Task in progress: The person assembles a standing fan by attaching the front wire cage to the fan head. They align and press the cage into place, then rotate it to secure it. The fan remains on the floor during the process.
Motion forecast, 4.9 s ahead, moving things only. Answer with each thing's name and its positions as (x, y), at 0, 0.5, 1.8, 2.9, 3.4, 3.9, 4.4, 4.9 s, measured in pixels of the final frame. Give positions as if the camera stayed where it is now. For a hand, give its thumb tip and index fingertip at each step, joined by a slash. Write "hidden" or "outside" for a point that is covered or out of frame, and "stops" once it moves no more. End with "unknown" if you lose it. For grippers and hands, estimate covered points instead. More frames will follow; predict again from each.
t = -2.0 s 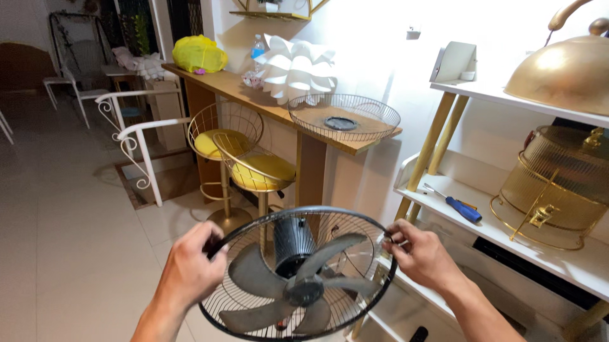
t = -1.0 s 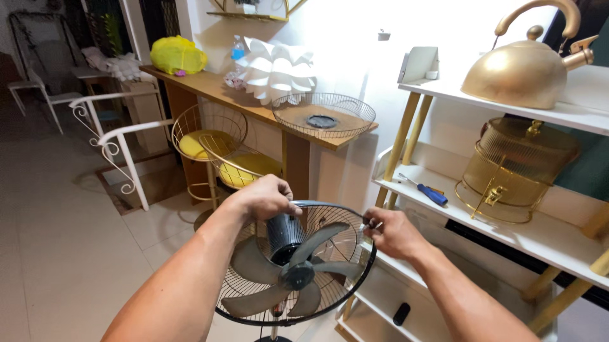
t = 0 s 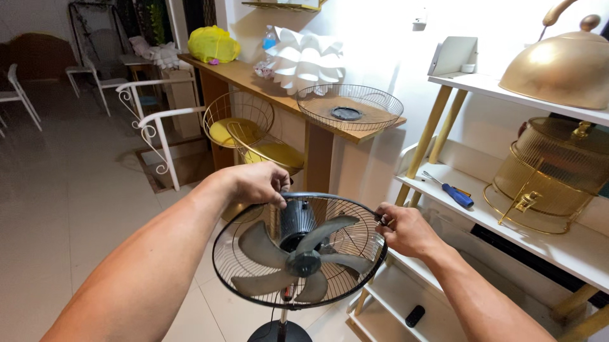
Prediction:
black plastic rim ring: (300, 251) (302, 246) (310, 244) (305, 237) (304, 242) (295, 248) (298, 249) (296, 235)
left hand: (283, 209)/(281, 197) (286, 191)/(292, 182) (339, 204)/(331, 193) (350, 201)/(340, 189) (324, 197)/(332, 189) (243, 220)/(248, 198) (219, 266)/(218, 253) (221, 263)/(217, 262)
right hand: (378, 228)/(376, 216) (381, 230)/(380, 219) (376, 235)/(380, 229) (379, 233)/(383, 225) (388, 235)/(385, 230) (377, 246)/(382, 245) (371, 254)/(373, 255) (370, 246)/(370, 246)

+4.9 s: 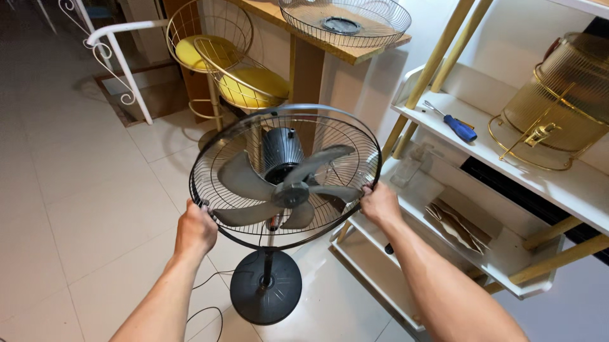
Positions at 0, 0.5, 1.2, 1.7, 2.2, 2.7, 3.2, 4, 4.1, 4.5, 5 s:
black standing fan: (287, 195) (284, 180) (289, 177) (288, 179) (287, 176) (287, 178) (287, 176) (289, 177) (287, 178) (290, 178) (293, 182)
black plastic rim ring: (285, 178) (282, 163) (284, 160) (283, 160) (282, 157) (283, 160) (283, 157) (286, 164) (283, 166) (286, 168) (287, 173)
left hand: (203, 209)/(199, 207) (210, 192)/(202, 201) (209, 197)/(204, 189) (209, 200)/(204, 192) (208, 208)/(205, 186) (210, 210)/(207, 191) (205, 201)/(202, 191) (202, 131)/(198, 120) (206, 124)/(203, 112) (245, 94)/(243, 86) (261, 99)/(260, 94)
right hand: (366, 188)/(366, 188) (376, 194)/(375, 186) (363, 193)/(372, 171) (362, 188)/(368, 172) (364, 182)/(373, 163) (368, 173)/(371, 159) (371, 171)/(374, 158) (374, 128)/(372, 117) (371, 123)/(368, 111) (358, 107)/(353, 97) (351, 107)/(346, 95)

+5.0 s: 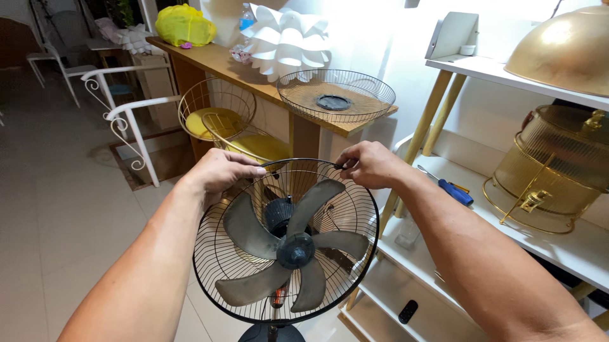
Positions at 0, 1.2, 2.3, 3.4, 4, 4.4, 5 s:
black plastic rim ring: (285, 241) (289, 238) (290, 238) (288, 237) (287, 230) (284, 223) (293, 219)
left hand: (261, 174)/(260, 169) (266, 172)/(265, 163) (198, 255)/(195, 234) (266, 317)/(265, 316) (268, 316)/(269, 310) (278, 314)/(273, 309) (292, 316)/(278, 308)
right hand: (345, 177)/(339, 165) (345, 177)/(345, 164) (374, 213)/(371, 193) (361, 266)/(360, 272) (357, 263)/(359, 276) (355, 261)/(359, 272) (360, 264)/(355, 266)

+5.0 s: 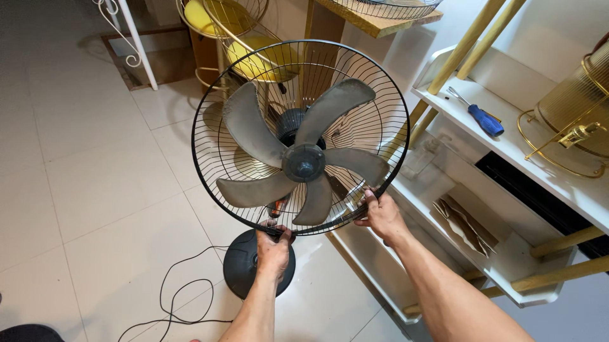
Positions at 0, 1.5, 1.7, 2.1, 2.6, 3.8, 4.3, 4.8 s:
left hand: (289, 232)/(277, 223) (288, 239)/(281, 233) (290, 240)/(284, 238) (295, 240)/(289, 238) (295, 236)/(288, 240) (298, 234)/(296, 234) (298, 234)/(296, 236) (313, 238)/(309, 236)
right hand: (367, 191)/(360, 193) (368, 187)/(364, 191) (368, 187)/(364, 193) (369, 187)/(366, 192) (367, 186)/(363, 193) (366, 196)/(361, 200) (363, 196)/(359, 201) (365, 192)/(361, 209)

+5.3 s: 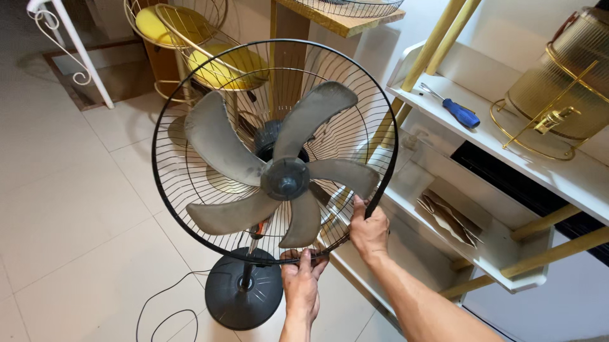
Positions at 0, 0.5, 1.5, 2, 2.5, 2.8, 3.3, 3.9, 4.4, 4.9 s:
black standing fan: (281, 181) (281, 186) (281, 185) (278, 187) (278, 185) (274, 186) (278, 186) (275, 185) (277, 182) (293, 191)
black plastic rim ring: (275, 152) (275, 156) (276, 157) (270, 159) (270, 157) (266, 159) (273, 158) (267, 158) (271, 161) (293, 172)
left hand: (307, 252)/(308, 245) (311, 250)/(302, 243) (310, 247)/(303, 241) (307, 250)/(301, 249) (312, 247)/(309, 239) (311, 248)/(309, 243) (313, 248)/(309, 244) (302, 258)/(296, 252) (191, 262)/(156, 262) (261, 68)/(252, 54)
right hand: (357, 198)/(354, 211) (354, 199)/(350, 216) (353, 201)/(354, 212) (352, 202)/(351, 213) (352, 200)/(352, 205) (349, 201)/(349, 209) (344, 215)/(344, 214) (359, 212)/(372, 225) (366, 207)/(370, 208) (399, 144)/(401, 139)

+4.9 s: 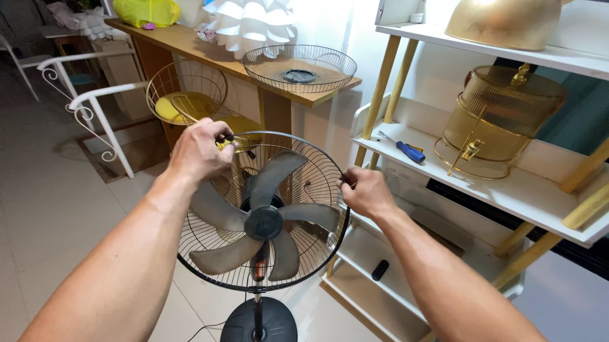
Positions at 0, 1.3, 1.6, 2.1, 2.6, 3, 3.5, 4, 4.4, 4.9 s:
left hand: (233, 145)/(228, 137) (242, 144)/(238, 138) (241, 140)/(234, 136) (169, 216)/(162, 200) (185, 257)/(179, 248) (186, 258)/(183, 249) (174, 238)/(166, 238) (182, 219)/(177, 217) (185, 220)/(174, 220) (186, 191)/(172, 194)
right hand: (340, 183)/(343, 179) (295, 149)/(306, 143) (287, 144)/(300, 141) (319, 183)/(325, 158) (307, 171)/(320, 156) (307, 170)/(320, 156) (309, 173)/(321, 160) (308, 174)/(321, 162) stops

